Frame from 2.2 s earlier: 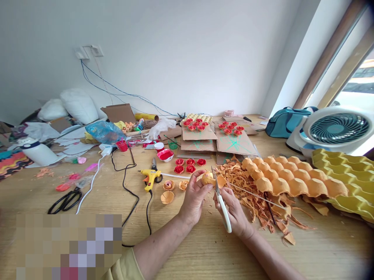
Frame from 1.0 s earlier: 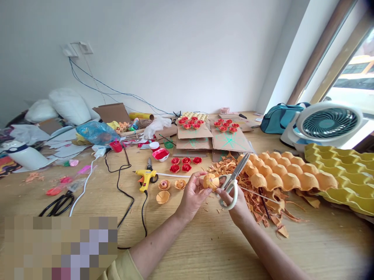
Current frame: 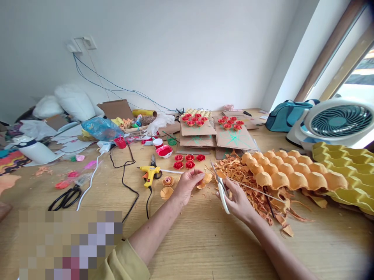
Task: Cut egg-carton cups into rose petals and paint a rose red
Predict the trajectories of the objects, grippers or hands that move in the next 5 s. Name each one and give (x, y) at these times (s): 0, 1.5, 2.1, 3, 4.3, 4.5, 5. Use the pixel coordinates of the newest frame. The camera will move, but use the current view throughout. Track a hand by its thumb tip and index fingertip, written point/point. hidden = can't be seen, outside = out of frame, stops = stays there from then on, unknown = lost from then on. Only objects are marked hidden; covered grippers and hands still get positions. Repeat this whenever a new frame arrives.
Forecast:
white-handled scissors: (220, 187) (218, 191) (217, 192) (228, 179) (229, 179) (229, 179) (233, 177)
orange egg-carton cup: (204, 180) (207, 183) (202, 184) (209, 192) (210, 184) stops
left hand: (207, 174)/(203, 175) (211, 178)/(211, 178) (209, 178)/(210, 180) (218, 193)/(210, 183) (217, 191)/(215, 172) (218, 191)/(216, 171) (221, 194)/(216, 172)
right hand: (217, 192)/(223, 195) (219, 198)/(222, 197) (216, 198)/(224, 201) (218, 191)/(218, 184) (218, 187)/(220, 182) (218, 186)/(220, 182) (221, 185)/(223, 181)

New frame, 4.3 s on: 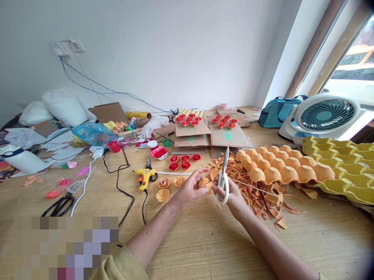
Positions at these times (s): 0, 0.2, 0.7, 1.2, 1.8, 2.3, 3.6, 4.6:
white-handled scissors: (223, 177) (223, 177) (227, 175) (221, 180) (210, 189) stops
orange egg-carton cup: (205, 184) (205, 184) (207, 182) (204, 176) (197, 172) (198, 174) (198, 174) (197, 171)
left hand: (212, 190)/(209, 171) (212, 190)/(210, 170) (216, 192)/(210, 171) (210, 182)/(201, 167) (202, 176)/(193, 163) (204, 179)/(195, 166) (204, 179)/(195, 168) (201, 175)/(193, 165)
right hand: (212, 186)/(215, 181) (212, 185)/(215, 181) (215, 184)/(217, 179) (211, 189)/(214, 188) (206, 195)/(209, 199) (206, 195)/(207, 199) (207, 195)/(208, 200) (208, 195)/(212, 202)

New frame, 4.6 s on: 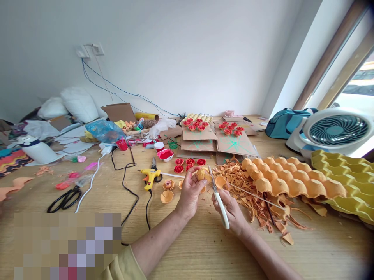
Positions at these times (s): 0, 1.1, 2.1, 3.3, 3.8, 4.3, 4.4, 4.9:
white-handled scissors: (217, 196) (230, 186) (229, 191) (224, 196) (221, 195) (213, 199) (214, 199) (216, 201)
orange egg-carton cup: (203, 175) (209, 190) (186, 197) stops
orange egg-carton cup: (167, 197) (167, 197) (167, 197) (167, 197) (168, 197) (172, 194) (174, 190) (197, 186)
left hand: (208, 180)/(200, 169) (211, 194)/(206, 178) (182, 200)/(183, 187) (165, 204)/(167, 202) (166, 203)/(168, 204) (170, 196)/(170, 196) (176, 191)/(175, 191) (198, 183)/(196, 186)
right hand: (213, 200)/(216, 208) (220, 193)/(220, 188) (218, 200)/(221, 198) (223, 201)/(223, 200) (220, 200)/(221, 199) (215, 205)/(217, 206) (215, 205)/(217, 206) (217, 207)/(224, 211)

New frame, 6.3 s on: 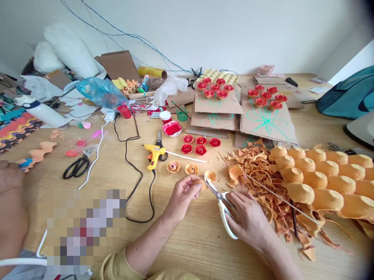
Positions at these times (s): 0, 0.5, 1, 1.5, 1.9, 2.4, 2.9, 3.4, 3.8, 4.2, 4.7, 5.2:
white-handled scissors: (221, 202) (221, 204) (222, 206) (224, 211) (223, 210) (223, 210) (223, 211) (233, 200) (236, 196) (226, 197) (245, 193) (228, 199)
orange egg-carton cup: (202, 185) (209, 191) (211, 193) (211, 195) (212, 193) (201, 191) (198, 192) (210, 197) (215, 210) (212, 209) (218, 195) (206, 184)
left hand: (202, 184)/(203, 185) (209, 190)/(208, 190) (211, 193)/(211, 191) (211, 195)/(210, 193) (213, 195)/(213, 196) (212, 196)/(213, 198) (208, 197)/(208, 199) (211, 200)/(208, 198) (215, 212)/(212, 212) (218, 210)/(215, 209) (223, 209)/(224, 197) (210, 194)/(203, 191)
right hand: (224, 211)/(228, 211) (222, 212)/(227, 210) (221, 214)/(226, 211) (220, 219)/(229, 220) (222, 218)/(230, 219) (222, 219)/(229, 218) (222, 218)/(230, 222) (228, 205)/(233, 211) (224, 208)/(226, 202) (218, 214)/(223, 210) (225, 205)/(231, 199) (220, 208)/(225, 210)

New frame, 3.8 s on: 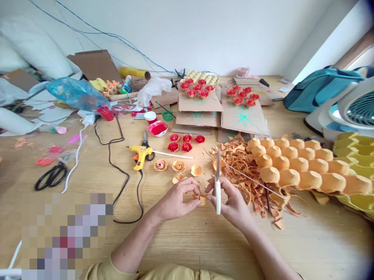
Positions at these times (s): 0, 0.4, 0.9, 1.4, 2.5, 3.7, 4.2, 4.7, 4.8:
white-handled scissors: (217, 184) (209, 187) (224, 180) (211, 188) (204, 192) (206, 195) (205, 194) (218, 181) (222, 180)
orange egg-carton cup: (199, 199) (197, 198) (201, 185) (190, 177) (189, 176) (190, 175) (187, 174) (193, 178) (196, 181)
left hand: (200, 201)/(197, 201) (202, 199)/(200, 198) (206, 196)/(207, 187) (194, 185)/(189, 184) (196, 181)/(190, 184) (196, 183)/(192, 185) (193, 180)/(188, 184) (198, 186)/(196, 182) (202, 189)/(201, 184)
right hand: (207, 197)/(210, 191) (202, 202)/(207, 198) (208, 192)/(213, 187) (204, 197)/(209, 198) (199, 203)/(207, 206) (202, 204)/(208, 208) (202, 202)/(209, 209) (206, 195)/(207, 188) (207, 193)/(209, 184)

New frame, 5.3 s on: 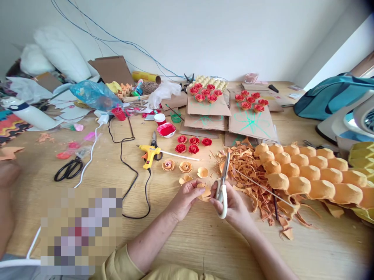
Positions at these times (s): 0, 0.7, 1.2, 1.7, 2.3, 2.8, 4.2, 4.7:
white-handled scissors: (223, 186) (220, 197) (226, 190) (214, 194) (213, 195) (213, 197) (213, 202) (219, 193)
orange egg-carton cup: (204, 191) (201, 190) (199, 184) (189, 181) (195, 182) (199, 185) (188, 186) (197, 189)
left hand: (207, 188)/(205, 190) (199, 186)/(205, 176) (202, 184)/(201, 182) (196, 180)/(195, 179) (201, 184)/(202, 183) (203, 187)/(206, 184) (201, 190)/(202, 192) (199, 188)/(203, 189)
right hand: (210, 201)/(212, 192) (225, 197)/(216, 213) (225, 195)/(220, 203) (215, 201)/(220, 203) (212, 202)/(218, 201) (211, 205)/(217, 202) (212, 211)/(220, 210) (216, 199)/(222, 205)

